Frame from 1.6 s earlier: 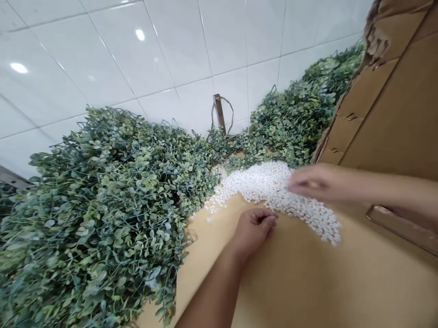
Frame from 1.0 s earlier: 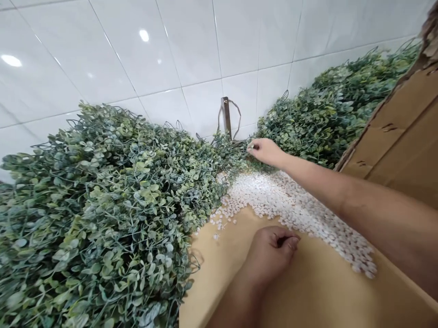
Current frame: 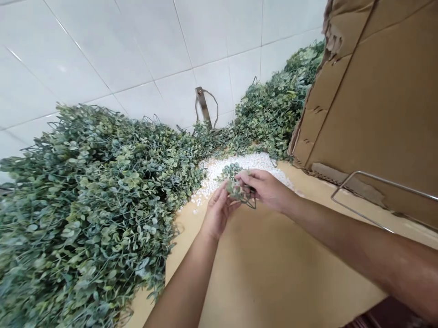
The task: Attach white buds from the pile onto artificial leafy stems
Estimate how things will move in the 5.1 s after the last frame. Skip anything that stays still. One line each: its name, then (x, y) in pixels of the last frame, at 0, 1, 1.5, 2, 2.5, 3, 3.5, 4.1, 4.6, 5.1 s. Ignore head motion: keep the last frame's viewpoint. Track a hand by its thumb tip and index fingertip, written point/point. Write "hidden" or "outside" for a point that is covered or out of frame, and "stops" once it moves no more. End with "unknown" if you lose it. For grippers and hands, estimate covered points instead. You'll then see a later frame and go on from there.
green leafy sprig: (240, 190) (278, 233) (269, 241) (268, 242) (267, 241) (267, 242) (267, 242) (268, 242) (267, 231) (271, 237)
small white bud: hidden hidden (249, 224) (250, 225) (254, 227) (255, 227) (256, 229) (256, 225) (257, 214) (263, 249)
left hand: (230, 191)/(232, 185) (230, 193)/(234, 196) (256, 224)/(249, 222) (256, 226)/(252, 220) (258, 228)/(256, 222) (258, 230)/(256, 221) (257, 229)/(257, 226) (258, 225)/(257, 223) (265, 222)/(256, 214) (264, 224)/(259, 225)
right hand: (234, 175)/(239, 181) (266, 211)/(272, 218) (261, 226)/(263, 232) (259, 229)/(261, 238) (260, 228)/(263, 237) (262, 230)/(266, 238) (262, 229)/(266, 238) (260, 226)/(263, 234) (261, 217)/(257, 219) (264, 220)/(260, 219)

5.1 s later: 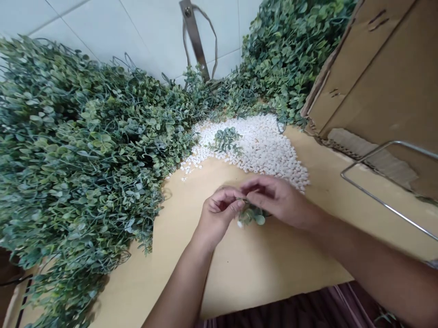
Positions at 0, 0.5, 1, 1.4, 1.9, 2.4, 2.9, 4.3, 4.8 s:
green leafy sprig: (252, 213) (251, 218) (253, 217) (257, 228) (248, 231) (246, 229) (247, 229) (258, 226) (246, 217)
small white bud: (240, 224) (247, 237) (247, 235) (253, 248) (245, 251) (243, 249) (241, 248) (248, 250) (242, 228)
small white bud: hidden hidden hidden (230, 208) (232, 208) (234, 207) (236, 206) (249, 191) (236, 236)
left hand: (247, 199)/(243, 199) (205, 176)/(207, 174) (208, 169)/(209, 170) (237, 209)/(232, 205) (239, 209)/(233, 205) (241, 209)/(234, 206) (243, 208)/(235, 205) (248, 208)/(243, 203) (247, 196)/(244, 195)
right hand: (247, 195)/(245, 193) (245, 199)/(252, 210) (246, 199)/(253, 211) (243, 207)/(255, 218) (239, 212)/(251, 224) (241, 211)/(253, 224) (240, 211)/(248, 225) (250, 197)/(250, 211) (240, 204)/(240, 204)

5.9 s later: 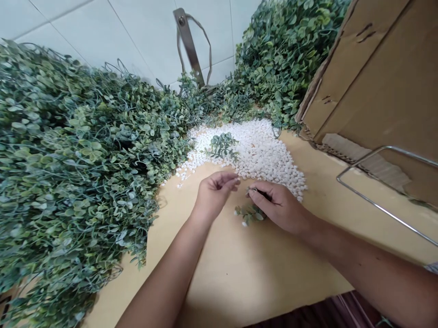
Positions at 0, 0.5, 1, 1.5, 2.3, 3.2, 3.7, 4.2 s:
small white bud: (236, 213) (235, 217) (235, 221) (234, 221) (230, 222) hidden hidden hidden
small white bud: (244, 224) (244, 230) (244, 234) (245, 234) (240, 233) (237, 235) hidden hidden
left hand: (238, 181)/(239, 178) (246, 198)/(242, 192) (247, 198)/(241, 193) (247, 198)/(241, 193) (246, 196)/(241, 193) (246, 195)/(244, 192) (247, 196)/(248, 194) (245, 197)/(250, 195)
right hand: (249, 191)/(259, 205) (246, 197)/(258, 209) (247, 198)/(257, 211) (248, 199)/(259, 212) (246, 197)/(254, 210) (246, 197)/(250, 208) unknown

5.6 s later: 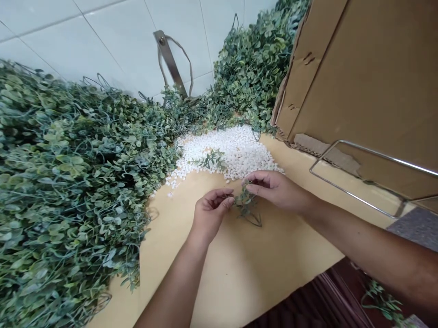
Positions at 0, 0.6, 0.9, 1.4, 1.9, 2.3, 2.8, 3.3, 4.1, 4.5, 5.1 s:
green leafy sprig with looped stem: (246, 204) (242, 199) (245, 212) (242, 215) (240, 212) (239, 215) (240, 215) (234, 211) (237, 216) stops
small white bud: hidden hidden hidden hidden hidden hidden (220, 191) (220, 190) (226, 194) (227, 194) (229, 197)
left hand: (239, 199)/(232, 192) (234, 199)/(233, 193) (236, 200)/(242, 197) (234, 201)/(232, 202) (223, 192)/(221, 189) (225, 192)/(222, 188) (223, 192)/(220, 188) (227, 192)/(222, 188) (232, 195)/(228, 191) (233, 196)/(230, 192) (233, 198)/(231, 195)
right hand: (243, 188)/(242, 189) (249, 194)/(242, 192) (245, 198)/(238, 201) (240, 205)/(240, 205) (245, 200)/(235, 203) (237, 204)/(234, 208) (232, 199)/(240, 209) (230, 195)/(237, 205) (233, 197)/(243, 207) stops

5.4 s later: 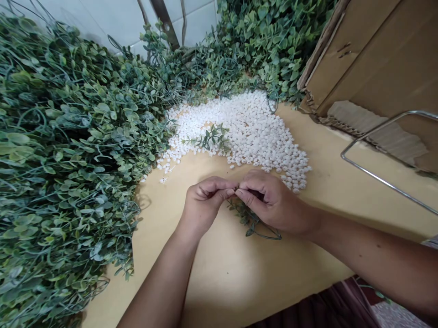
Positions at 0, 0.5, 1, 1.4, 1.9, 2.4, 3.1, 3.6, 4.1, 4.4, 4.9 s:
green leafy sprig with looped stem: (246, 212) (244, 205) (255, 216) (247, 190) (250, 192) (254, 189) (251, 188) (252, 195) (254, 196) (253, 192) (254, 192)
small white bud: (234, 190) (235, 176) (287, 213) (267, 195) (248, 178) (246, 186) (247, 176) (249, 180) (250, 183) (251, 183) (254, 187)
left hand: (240, 190)/(239, 187) (234, 180)/(232, 169) (236, 196)/(239, 194) (240, 193)/(238, 187) (247, 191)/(237, 183) (250, 188)/(238, 178) (231, 167)/(240, 162) (243, 184)/(238, 179) (243, 186)/(238, 178) (244, 186)/(240, 179) (244, 185)/(238, 181)
right hand: (239, 190)/(250, 205) (238, 178)/(245, 194) (302, 164)/(275, 213) (239, 194)/(233, 181) (242, 193)/(241, 193) (247, 188)/(243, 196) (246, 180)/(248, 192) (246, 183)/(260, 197) (243, 187)/(259, 201) (244, 187)/(246, 197) (246, 187)/(253, 199)

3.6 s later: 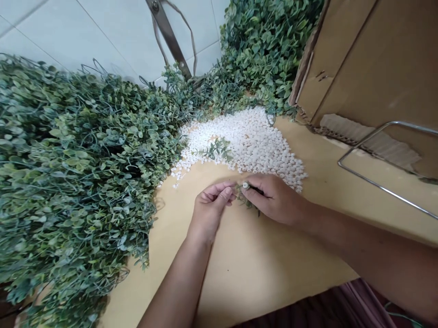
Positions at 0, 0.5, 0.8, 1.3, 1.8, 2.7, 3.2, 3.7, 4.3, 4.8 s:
right hand: (243, 188)/(255, 200) (240, 191)/(254, 203) (241, 191)/(243, 200) (243, 191)/(249, 201) (241, 193)/(246, 203) (241, 191)/(238, 201) (239, 192)/(235, 201) (239, 191)/(241, 201) (241, 187)/(256, 199) (243, 190)/(250, 200)

